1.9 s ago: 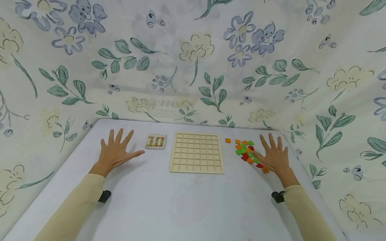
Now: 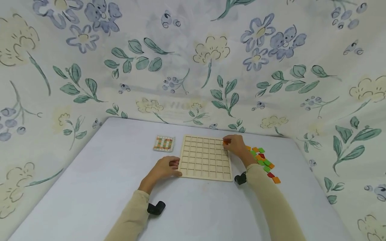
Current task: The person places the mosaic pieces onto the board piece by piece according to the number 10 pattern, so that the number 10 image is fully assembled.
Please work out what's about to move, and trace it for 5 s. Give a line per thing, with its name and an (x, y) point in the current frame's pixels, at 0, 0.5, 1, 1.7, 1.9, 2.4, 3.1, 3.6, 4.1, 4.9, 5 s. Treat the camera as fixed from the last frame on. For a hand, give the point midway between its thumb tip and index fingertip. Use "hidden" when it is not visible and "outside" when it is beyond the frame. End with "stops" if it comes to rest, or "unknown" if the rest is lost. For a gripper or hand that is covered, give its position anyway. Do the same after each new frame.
orange square tile: (226, 142) (214, 143) (212, 146) stops
red quarter-circle tile: (262, 156) (262, 156) (262, 156) hidden hidden hidden (264, 156) (265, 154) (261, 148) (219, 145) (218, 145)
right hand: (213, 142) (201, 143) (200, 144) (230, 139) (245, 146) (250, 154) (252, 153) (252, 153) (248, 148) (208, 141) (208, 141)

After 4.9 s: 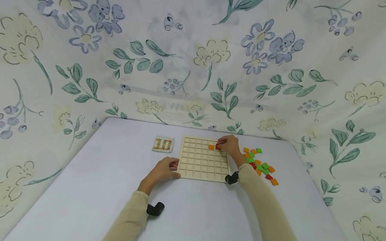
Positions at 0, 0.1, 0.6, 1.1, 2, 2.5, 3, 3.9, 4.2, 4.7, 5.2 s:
green square tile: (259, 151) (259, 151) (259, 151) (259, 151) (259, 150) (260, 149) (246, 145) (217, 152) stops
right hand: (208, 143) (207, 143) (206, 144) (217, 140) (248, 150) (247, 150) (233, 145) (206, 149) (206, 150) (212, 148) (239, 147)

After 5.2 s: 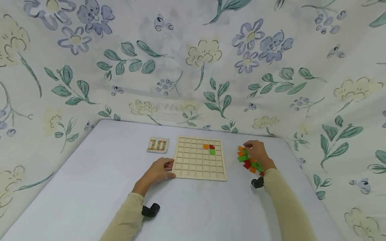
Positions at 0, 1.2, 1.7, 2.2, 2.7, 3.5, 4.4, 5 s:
orange square tile: (241, 149) (240, 149) (240, 149) (219, 150) (212, 154) stops
right hand: (234, 146) (228, 149) (226, 149) (207, 149) (199, 154) (199, 154) (230, 148) (233, 151)

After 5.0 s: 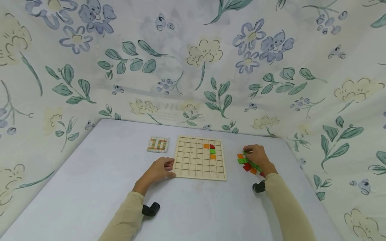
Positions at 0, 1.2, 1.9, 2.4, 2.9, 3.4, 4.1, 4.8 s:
green square tile: (245, 153) (216, 161) (213, 162) stops
right hand: (234, 151) (204, 160) (201, 161) (206, 160) (230, 166) (235, 168) (227, 167) (228, 168)

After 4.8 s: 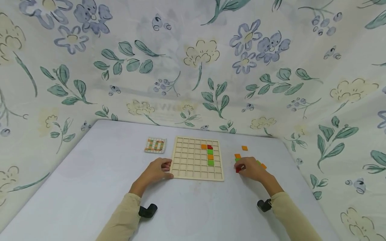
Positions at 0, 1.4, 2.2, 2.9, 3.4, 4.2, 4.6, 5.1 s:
red quarter-circle tile: (239, 169) (211, 167) stops
orange square tile: (250, 160) (250, 160) (250, 160) (249, 158) (248, 157) (233, 154) (205, 163) (204, 167)
right hand: (226, 169) (197, 167) (201, 166) (237, 156) (235, 156) (220, 153) (194, 163) (192, 166)

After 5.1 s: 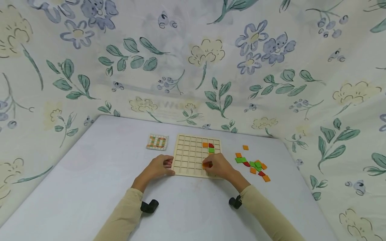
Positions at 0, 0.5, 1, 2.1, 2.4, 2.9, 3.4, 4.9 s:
red quarter-circle tile: (247, 164) (247, 164) hidden (247, 161) (247, 161) (221, 159) (199, 163) (199, 163)
right hand: (194, 164) (192, 166) (221, 158) (233, 161) (234, 162) (208, 159) (187, 162) (187, 164)

